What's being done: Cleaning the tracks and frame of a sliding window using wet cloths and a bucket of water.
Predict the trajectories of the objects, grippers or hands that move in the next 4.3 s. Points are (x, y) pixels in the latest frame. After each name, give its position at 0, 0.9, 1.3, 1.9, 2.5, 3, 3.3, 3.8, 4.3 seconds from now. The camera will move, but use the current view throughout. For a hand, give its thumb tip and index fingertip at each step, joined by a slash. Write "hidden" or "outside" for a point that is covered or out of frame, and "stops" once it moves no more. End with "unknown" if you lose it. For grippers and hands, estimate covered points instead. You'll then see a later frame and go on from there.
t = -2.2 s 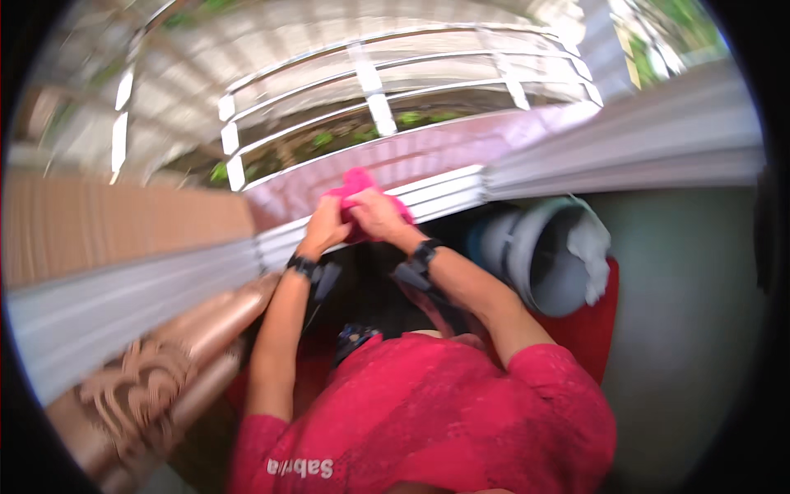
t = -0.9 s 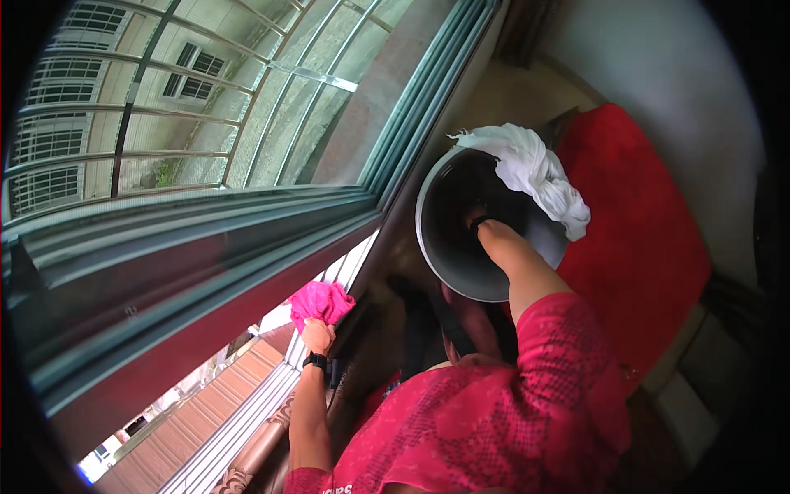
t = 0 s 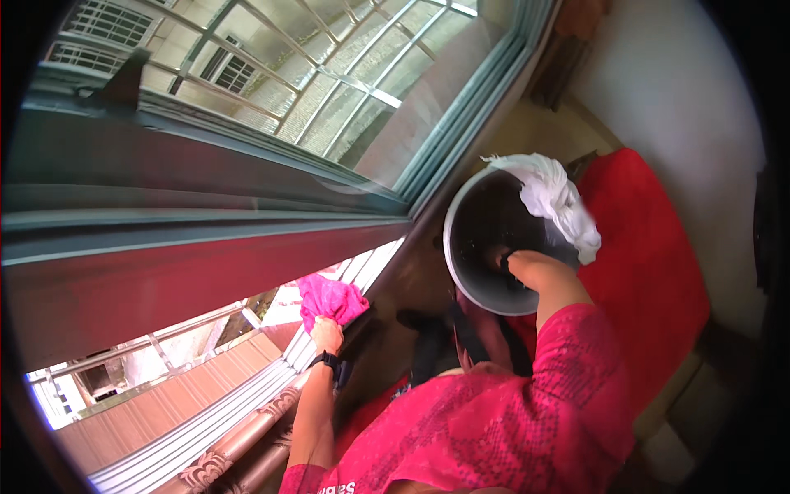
pink cloth: (331, 300) (332, 297) (329, 301) (314, 308) (345, 291) (307, 334) (332, 303) (358, 274) (335, 301)
thin blue cleaning tool: hidden hidden (512, 214) (323, 315) (344, 283) (343, 275) (343, 270) (342, 262) hidden
left hand: (340, 327)/(326, 322) (343, 326)/(324, 317) (332, 312)/(327, 307) (305, 365)/(302, 358) (212, 444)/(195, 460) (205, 437)/(197, 436) (217, 438)/(211, 437) (207, 436)/(203, 435) (215, 440)/(210, 441)

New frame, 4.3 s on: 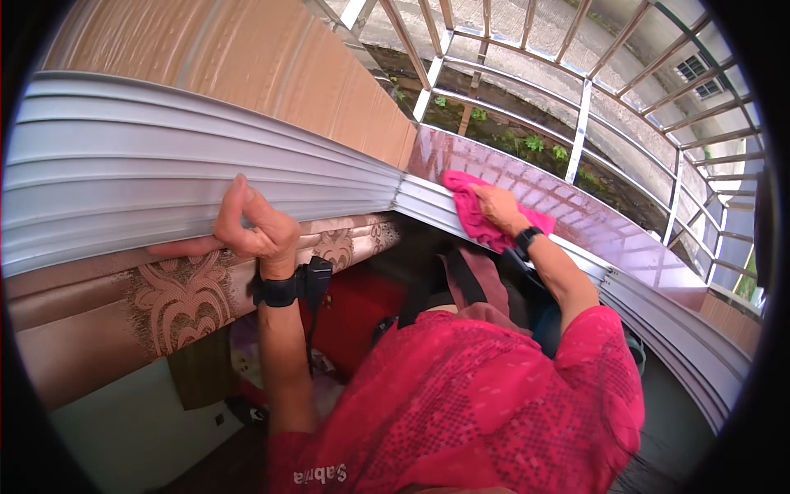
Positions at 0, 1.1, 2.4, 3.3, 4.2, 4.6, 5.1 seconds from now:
pink cloth: (481, 210) (469, 198) (526, 213) (470, 186) (477, 186) (515, 201) (471, 181)
left hand: (244, 187)/(235, 181) (249, 191)/(237, 192) (252, 168)/(254, 162) (255, 167)/(264, 156) (257, 168)/(260, 160) (251, 169)/(259, 161) (261, 164)/(263, 160)
right hand: (480, 196)/(471, 186) (459, 192)/(452, 186) (525, 236)/(512, 221) (432, 205)/(423, 196) (449, 216)/(435, 207) (491, 234)/(480, 227) (424, 209)/(411, 200)

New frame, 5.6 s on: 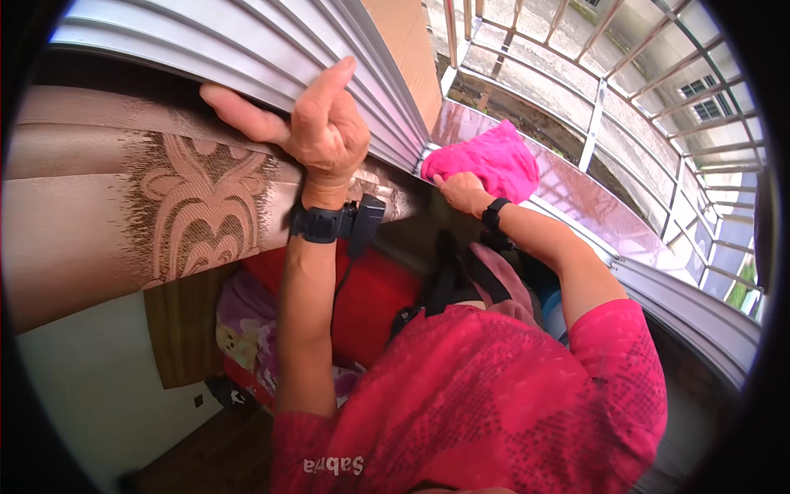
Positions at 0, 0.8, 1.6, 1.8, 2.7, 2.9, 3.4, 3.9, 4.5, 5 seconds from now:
pink cloth: (488, 163) (542, 191) (534, 186) (539, 192) (559, 203) (561, 205) (561, 206) (559, 194) (605, 183) (563, 220)
thin blue cleaning tool: hidden (538, 236) hidden hidden (558, 242) (541, 236) (561, 267) (576, 199) (613, 239) (580, 250)
left hand: (322, 77)/(343, 67) (327, 74)/(352, 83) (328, 70)/(350, 80) (346, 68)/(353, 85) (321, 73)/(331, 84) (405, 142)/(403, 141) (537, 235)/(533, 217) (560, 189)/(570, 184) (573, 239)/(575, 225) (520, 248)/(530, 228)
right hand: (449, 192)/(442, 181) (551, 253)/(543, 235) (542, 236)/(538, 225) (524, 227)/(517, 213) (562, 248)/(559, 240) (546, 246)/(543, 236) (562, 281)/(562, 273) (566, 206)/(573, 206) (604, 251)/(603, 241) (586, 266)/(583, 261)

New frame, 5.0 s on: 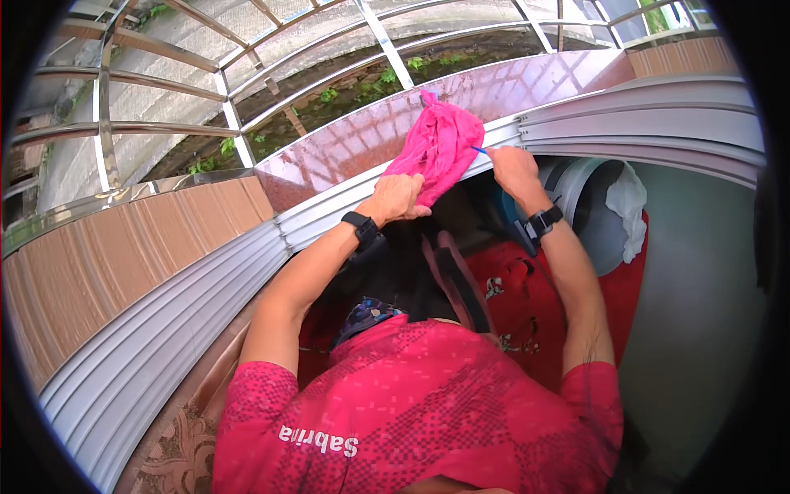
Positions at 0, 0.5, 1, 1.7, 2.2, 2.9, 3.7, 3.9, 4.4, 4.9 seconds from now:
pink cloth: (437, 146) (386, 155) (439, 168) (489, 145) (408, 162) (440, 122) (448, 137) (442, 144) (357, 180) (351, 159)
thin blue cleaning tool: (480, 149) (414, 167) hidden hidden hidden (516, 144) (496, 140) hidden hidden hidden
left hand: (424, 209)/(417, 184) (379, 188)/(371, 169) (438, 149)/(434, 143) (467, 181)/(470, 156) (374, 147)/(380, 158) (424, 144)/(416, 149) (469, 177)/(460, 166) (440, 194)/(446, 168) (356, 222)/(356, 199) (329, 144)/(332, 139)
right hand: (499, 156)/(493, 154) (436, 176)/(423, 167) (465, 180)/(457, 167) (510, 161)/(513, 141) (444, 179)/(436, 164) (530, 165)/(522, 139) (510, 159)/(502, 142) (486, 165)/(484, 149) (413, 196)/(401, 181) (384, 169)/(376, 167)

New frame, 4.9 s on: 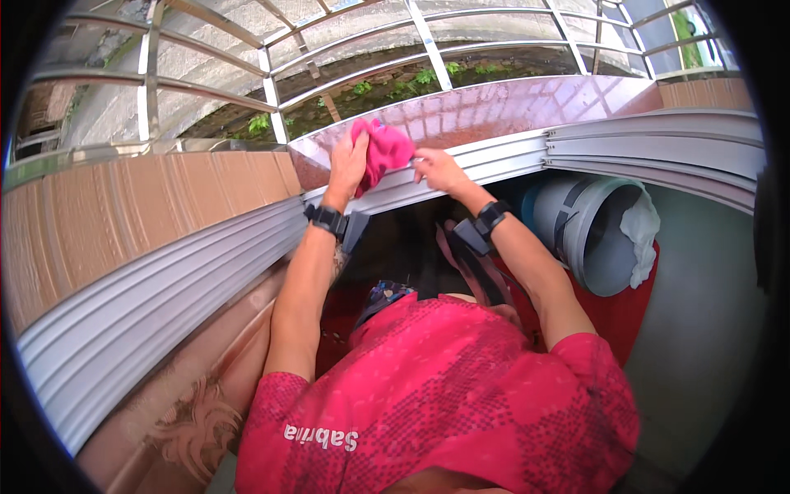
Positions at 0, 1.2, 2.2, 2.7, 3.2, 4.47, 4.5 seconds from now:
pink cloth: (383, 149) (404, 161) (383, 145) (479, 111) (369, 148) (386, 156) (366, 161)
thin blue cleaning tool: hidden (478, 199) (496, 133) (517, 145) (509, 142) stops
left hand: (364, 133)/(367, 128) (395, 207)/(398, 197) (394, 160)/(375, 126) (495, 146)/(505, 108) (362, 173)/(373, 164) (403, 174)/(384, 175) (381, 178)/(361, 181)
right hand: (413, 163)/(406, 161) (492, 209)/(485, 198) (502, 148)/(500, 137) (518, 158)/(514, 151) (508, 156)/(503, 151) stops

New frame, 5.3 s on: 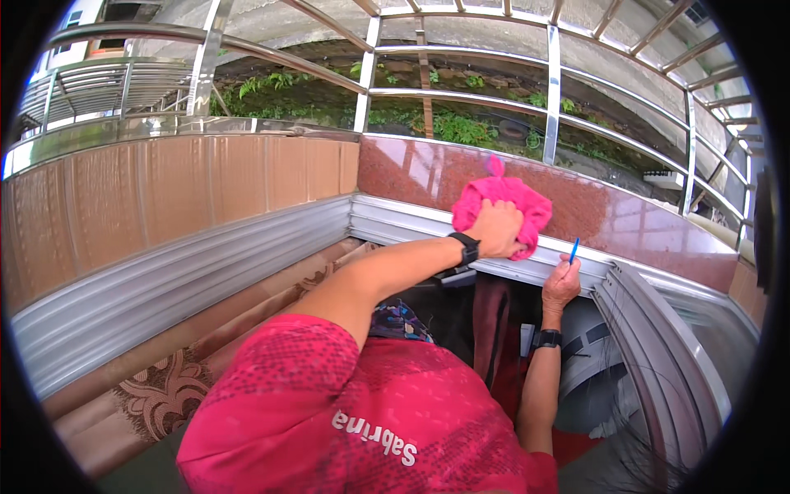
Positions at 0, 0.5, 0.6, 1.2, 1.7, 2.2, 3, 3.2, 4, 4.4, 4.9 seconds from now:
pink cloth: (502, 210) (418, 156) (422, 164) (556, 181) (544, 156) (560, 198) (596, 211) (663, 233) (572, 217) (676, 263) (686, 273)
thin blue cleaning tool: (574, 252) (572, 247) (573, 250) (569, 255) (564, 256) (560, 255) (550, 255) (544, 258) (546, 254) hidden hidden
left hand: (522, 244)/(514, 220) (417, 186)/(416, 147) (425, 194)/(425, 147) (566, 200)/(582, 177) (548, 154)/(551, 135) (562, 204)/(567, 193) (585, 205)/(611, 216) (663, 234)/(676, 243) (559, 218)/(575, 238) (671, 265)/(686, 272) (678, 277)/(688, 282)
right hand: (566, 262)/(564, 256) (565, 259)/(563, 254) (566, 261)/(565, 256) (562, 264)/(561, 260) (558, 266)/(559, 263) (555, 265)/(556, 263) (550, 264)/(551, 263) (547, 265)/(546, 265) (548, 266)/(549, 266) (540, 268)/(541, 268) (540, 269)/(543, 268)

